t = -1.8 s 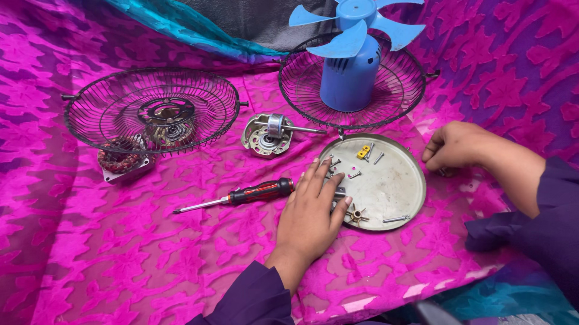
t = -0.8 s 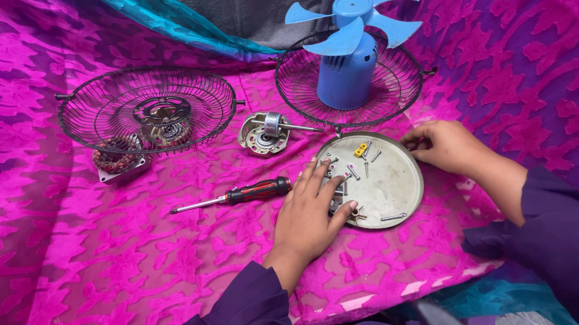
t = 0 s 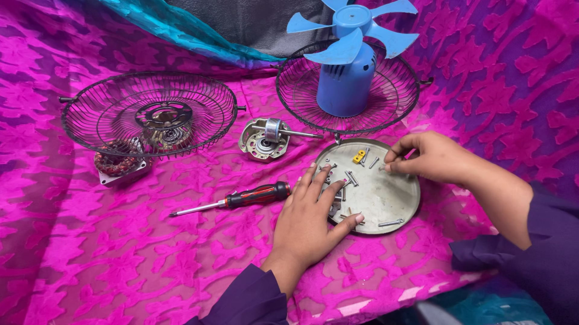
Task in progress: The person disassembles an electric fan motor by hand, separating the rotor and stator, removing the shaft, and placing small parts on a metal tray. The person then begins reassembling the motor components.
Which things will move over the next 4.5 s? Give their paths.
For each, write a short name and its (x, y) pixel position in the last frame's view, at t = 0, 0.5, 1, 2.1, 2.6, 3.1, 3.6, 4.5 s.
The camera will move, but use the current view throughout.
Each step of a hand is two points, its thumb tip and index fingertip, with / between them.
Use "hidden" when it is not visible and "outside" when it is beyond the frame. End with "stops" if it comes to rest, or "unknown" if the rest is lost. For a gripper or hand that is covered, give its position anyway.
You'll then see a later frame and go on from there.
round metal tray: (366, 187) (377, 181) (389, 172) stops
metal rotor with shaft: (273, 130) (273, 130) (273, 130) (243, 137) (237, 158) (219, 177) hidden hidden
black wire fan grille with open center ring: (151, 113) (151, 113) (151, 113) (151, 113) (151, 113) (139, 111) (134, 110) (145, 110)
left hand: (360, 219)/(340, 181) (360, 220)/(337, 173) (346, 219)/(328, 178) (192, 203)/(179, 179) (144, 179)/(120, 170) (124, 159)/(80, 156) (110, 149)/(93, 156) (115, 149)/(93, 155)
right hand: (395, 170)/(391, 164) (415, 158)/(412, 141) (418, 133)/(413, 123) (237, 163)/(242, 119) (229, 173)/(248, 159) (216, 195)/(219, 162) (175, 182)/(181, 168) (178, 169)/(170, 167)

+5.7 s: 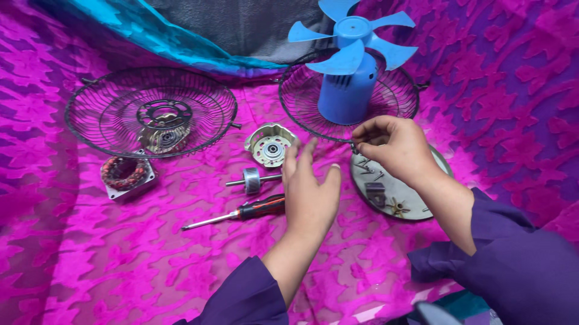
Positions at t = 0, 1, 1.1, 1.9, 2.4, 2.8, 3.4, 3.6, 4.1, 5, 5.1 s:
stator with copper windings: (127, 175) (127, 175) (127, 175) (127, 175) (127, 175) (127, 175) (127, 175) (127, 175) (133, 182) (183, 192) (183, 191)
black wire fan grille with open center ring: (154, 112) (154, 112) (154, 112) (154, 112) (136, 118) (118, 121) (93, 126) (58, 139) stops
metal motor end housing: (166, 135) (166, 135) (166, 135) (166, 135) (166, 135) (171, 150) (215, 178) (216, 180) (218, 176) (210, 176) (209, 175)
left hand: (335, 166)/(311, 140) (393, 183)/(388, 166) (373, 179)/(367, 164) (146, 158)/(162, 164) (78, 145)/(143, 154) (119, 136)/(149, 153) (150, 154)/(170, 159) (160, 164)/(170, 164) (146, 207)/(116, 183) (189, 201)/(163, 200) (190, 199)/(165, 198)
right hand: (360, 148)/(357, 136) (401, 163)/(394, 157) (378, 157)/(376, 154) (209, 179)/(202, 171) (187, 188)/(173, 158) (193, 182)/(179, 168) (232, 190)/(223, 178) (236, 192)/(225, 181) (226, 206)/(221, 169) (224, 203)/(222, 175) (222, 207)/(223, 175)

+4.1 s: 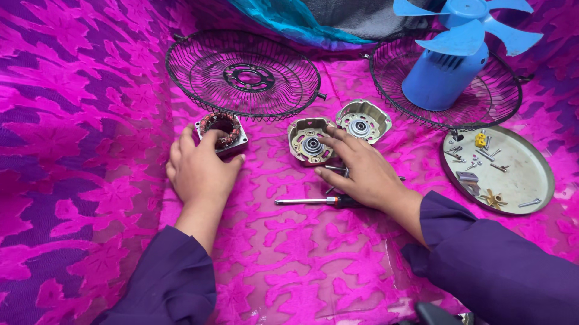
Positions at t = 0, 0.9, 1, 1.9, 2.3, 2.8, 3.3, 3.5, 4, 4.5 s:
stator with copper windings: (221, 133) (265, 151) (265, 149) (337, 136) (347, 135) (341, 140) (342, 144) (344, 135) (326, 122) (324, 133)
black wire fan grille with open center ring: (246, 77) (246, 77) (246, 77) (246, 77) (268, 81) (246, 80) stops
left hand: (242, 159)/(220, 131) (284, 162)/(260, 156) (287, 160)/(263, 154) (336, 150)/(307, 127) (261, 122)/(270, 135) (224, 123)/(219, 129) (300, 155)/(300, 133) (304, 162)/(302, 142) (305, 168)/(297, 143) (312, 169)/(295, 138)
right hand: (320, 173)/(321, 135) (317, 171)/(320, 141) (315, 174)/(320, 141) (359, 130)/(349, 130) (372, 133)/(355, 136) (364, 137)/(351, 141) (362, 140)/(350, 146) (367, 132)/(353, 135) (344, 120)/(340, 104) (333, 123)/(334, 106)

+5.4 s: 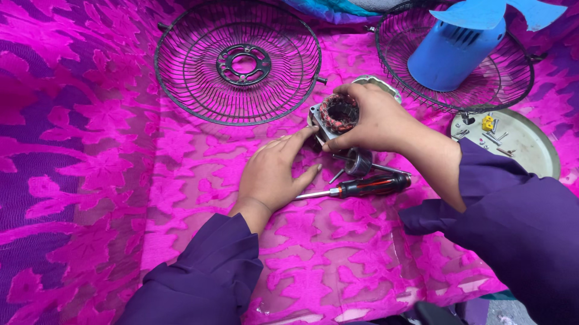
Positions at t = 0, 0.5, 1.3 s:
stator with copper windings: (337, 117) (334, 119) (325, 108)
metal motor end housing: (321, 133) (319, 132) (309, 118)
left hand: (318, 168)/(314, 127) (315, 167)/(311, 126) (312, 165)/(299, 120)
right hand: (330, 150)/(339, 89) (330, 157)/(324, 83) (318, 142)/(315, 79)

